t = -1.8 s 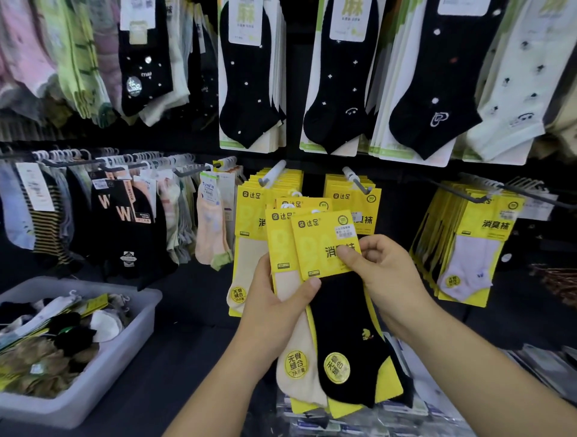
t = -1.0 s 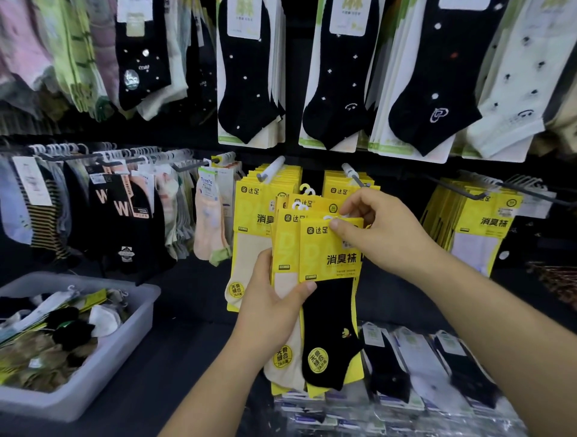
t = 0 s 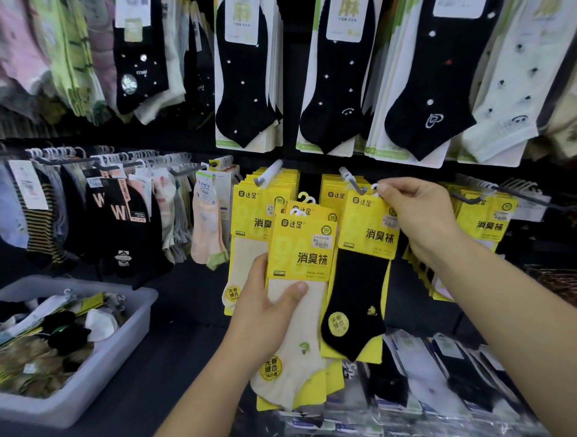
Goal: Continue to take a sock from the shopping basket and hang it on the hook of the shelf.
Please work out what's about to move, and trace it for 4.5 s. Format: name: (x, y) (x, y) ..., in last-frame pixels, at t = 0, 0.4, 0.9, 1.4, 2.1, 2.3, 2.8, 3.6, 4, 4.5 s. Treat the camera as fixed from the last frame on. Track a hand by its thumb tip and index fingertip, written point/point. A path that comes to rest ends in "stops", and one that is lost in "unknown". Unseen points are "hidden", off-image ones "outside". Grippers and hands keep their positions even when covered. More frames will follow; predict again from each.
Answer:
black socks with small emblem on yellow card: (361, 275) (350, 246) (355, 209) (355, 209) (355, 209) hidden hidden hidden hidden hidden
cream socks with green emblem on yellow card: (296, 306) (294, 300) (308, 304) (335, 322) (361, 266) (349, 248) (359, 212) hidden hidden hidden
light grey socks with red emblem on yellow card: hidden (329, 340) (349, 340) (296, 268) (297, 318) (301, 319) (342, 317) (355, 257) (336, 271) (336, 271)
pale pink socks on yellow card: hidden hidden hidden hidden (265, 351) (268, 349) (292, 314) (308, 300) (322, 308) (373, 286)
dark grey socks on yellow card: hidden hidden hidden hidden hidden hidden hidden (272, 368) (288, 282) (296, 302)
left hand: (299, 281)/(289, 256) (294, 278)/(282, 255) (313, 279)/(293, 258) (311, 276)/(304, 257) (285, 269)/(285, 250) (287, 270)/(284, 252) (298, 266)/(292, 261) (295, 269)/(295, 264) (309, 273)/(308, 267) (287, 266)/(295, 266)
right hand: (380, 184)/(375, 183) (362, 180)/(353, 177) (328, 229)/(338, 234) (351, 234)/(352, 228) (360, 178)/(356, 181) (367, 192)/(360, 182) (340, 239)/(342, 241) (372, 213)/(381, 218) (345, 240)/(346, 254) (390, 218)/(382, 221)

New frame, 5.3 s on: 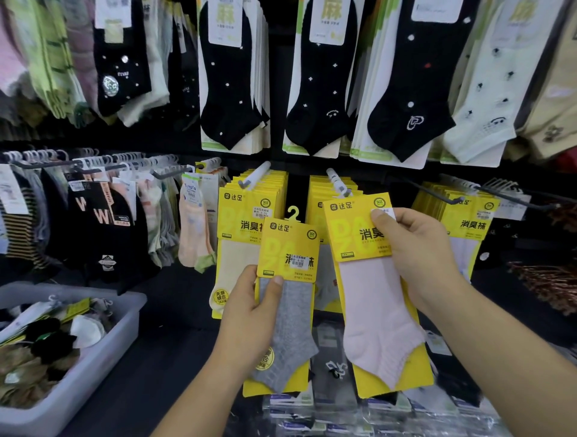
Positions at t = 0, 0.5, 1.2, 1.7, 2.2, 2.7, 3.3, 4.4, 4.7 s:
pale pink socks on yellow card: (374, 293) (333, 258) hidden hidden hidden hidden hidden hidden hidden
dark grey socks on yellow card: (286, 306) (279, 305) (348, 280) (338, 260) (334, 255) (329, 244) (332, 239) hidden hidden
left hand: (276, 271)/(285, 270) (268, 272)/(277, 272) (325, 263)/(327, 265) (326, 246)/(307, 240) (326, 204)/(324, 197) (324, 195)/(325, 192) (312, 316)/(318, 307) outside outside
right hand: (374, 210)/(367, 218) (346, 220)/(355, 229) (363, 206)/(374, 208) (352, 221)/(370, 218) (344, 218)/(361, 193) (338, 211)/(348, 190) (349, 328)/(348, 321) outside outside

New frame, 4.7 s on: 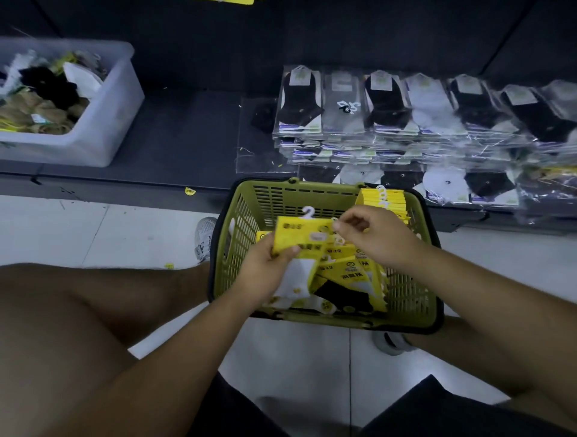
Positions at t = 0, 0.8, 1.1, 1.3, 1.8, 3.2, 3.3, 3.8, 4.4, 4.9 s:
white butterfly socks on yellow card: (296, 261) (275, 249) hidden hidden hidden hidden hidden hidden hidden hidden
light grey socks with red emblem on yellow card: hidden (341, 257) (293, 235) (269, 239) (216, 232) hidden hidden hidden hidden hidden
light grey socks with red emblem on yellow card: hidden (349, 216) (311, 161) (264, 161) (205, 166) hidden hidden hidden hidden hidden
plain black socks on yellow card: (343, 290) (343, 290) (343, 290) (343, 290) (287, 289) (267, 248) (272, 247) (279, 249) (281, 237) (271, 239)
white ruffled socks on yellow card: hidden hidden hidden hidden hidden hidden hidden hidden (321, 300) (347, 294)
plain white socks on yellow card: hidden hidden hidden (348, 263) (348, 263) (348, 263) (348, 263) (357, 276) (324, 237) (315, 239)
left hand: (293, 247)/(298, 240) (268, 224)/(277, 215) (262, 192)/(293, 202) (259, 205)/(261, 194) (207, 205)/(207, 202) (269, 217)/(266, 206) (275, 219)/(272, 207) (281, 219)/(277, 208) (280, 199)/(291, 195) (273, 197)/(278, 196)
right hand: (334, 226)/(337, 229) (345, 230)/(344, 217) (303, 177)/(302, 157) (289, 162)/(295, 154) (286, 278)/(290, 267) (357, 263)/(361, 248) (366, 270)/(368, 254) (363, 258)/(369, 245) (338, 196)/(338, 185) (335, 189)/(330, 180)

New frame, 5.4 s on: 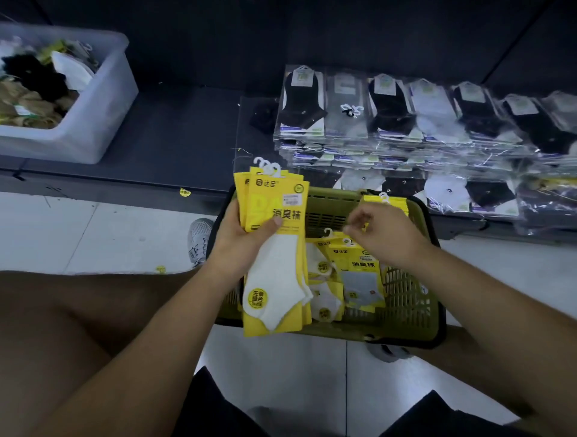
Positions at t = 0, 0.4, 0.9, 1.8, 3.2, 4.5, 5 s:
plain white socks on yellow card: (275, 254) (281, 261) (285, 259) hidden hidden outside outside
white butterfly socks on yellow card: hidden hidden hidden (399, 246) outside outside outside
light grey socks with red emblem on yellow card: (359, 278) (359, 278) (364, 283) (348, 202) outside outside hidden
left hand: (278, 219)/(264, 203) (285, 228)/(272, 209) (288, 228)/(275, 211) (287, 116)/(288, 122) outside outside outside
right hand: (343, 225)/(347, 222) (358, 261)/(352, 229) (373, 266)/(367, 251) (353, 104)/(352, 98) outside outside outside

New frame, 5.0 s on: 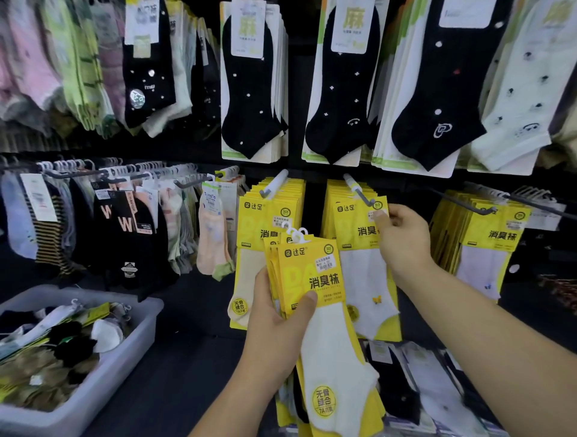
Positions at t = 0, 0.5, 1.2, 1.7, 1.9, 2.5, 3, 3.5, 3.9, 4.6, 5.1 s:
plain black socks on yellow card: hidden hidden (295, 389) (297, 386) (300, 389) (323, 341) (324, 339) (322, 343) (319, 342) (336, 346) (395, 278)
white ruffled socks on yellow card: hidden hidden (331, 343) (330, 346) (334, 346) (375, 328) (390, 288) (403, 298) (367, 267) (361, 228) (361, 228)
plain white socks on yellow card: (329, 338) (332, 339) (390, 288) (362, 264) (358, 262) (351, 276) (351, 276) (351, 276) hidden hidden hidden
white butterfly socks on yellow card: (368, 268) (354, 258) (354, 258) hidden hidden hidden hidden hidden hidden hidden hidden
left hand: (309, 294)/(296, 267) (314, 289)/(296, 265) (306, 290)/(293, 267) (306, 288)/(294, 267) (307, 288)/(294, 267) (311, 293)/(299, 268) (308, 293)/(299, 266) (309, 295)/(299, 269) (305, 297)/(295, 267) (321, 297)/(301, 269) (302, 292)/(292, 269)
right hand: (377, 209)/(369, 211) (349, 239)/(355, 253) (405, 229)/(400, 234) (376, 224)/(376, 229) (379, 231)/(384, 238) (371, 252)/(365, 255) (395, 228)/(393, 229) (397, 223)/(396, 228) (377, 220)/(376, 230) (348, 273)/(352, 281) (409, 222)/(417, 231)

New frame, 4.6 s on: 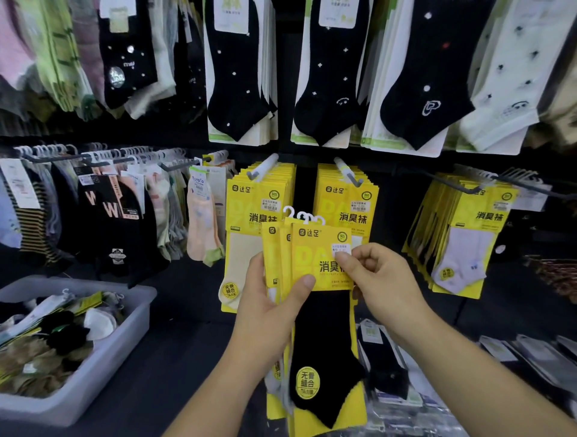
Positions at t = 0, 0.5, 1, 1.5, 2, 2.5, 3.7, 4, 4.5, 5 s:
white butterfly socks on yellow card: hidden hidden hidden (273, 267) (263, 264) (266, 266) (299, 318) (299, 317) (308, 319) (350, 283)
light grey socks with red emblem on yellow card: hidden (306, 324) (312, 323) (335, 326) (363, 262) (352, 254) (322, 208) (322, 208) hidden hidden
light grey socks with red emblem on yellow card: hidden (264, 364) (271, 368) (292, 344) (298, 313) (302, 311) (366, 266) (364, 265) (355, 254) (329, 204)
plain black socks on yellow card: (325, 324) (384, 258) (354, 246) (355, 208) hidden hidden hidden hidden hidden hidden
left hand: (310, 277)/(290, 250) (292, 273)/(282, 251) (299, 273)/(289, 251) (302, 276)/(291, 253) (287, 269)/(281, 250) (294, 268)/(287, 249) (293, 269)/(295, 254) (291, 269)/(295, 255) (302, 271)/(306, 258) (341, 241)/(342, 235)
right hand: (337, 254)/(342, 262) (398, 203)/(406, 211) (370, 216)/(379, 220) (347, 245)/(350, 251) (378, 204)/(385, 209) (373, 214)/(383, 230) (387, 196)/(388, 193) (375, 195)/(376, 192) (376, 212)/(388, 223) (386, 213)/(388, 216)

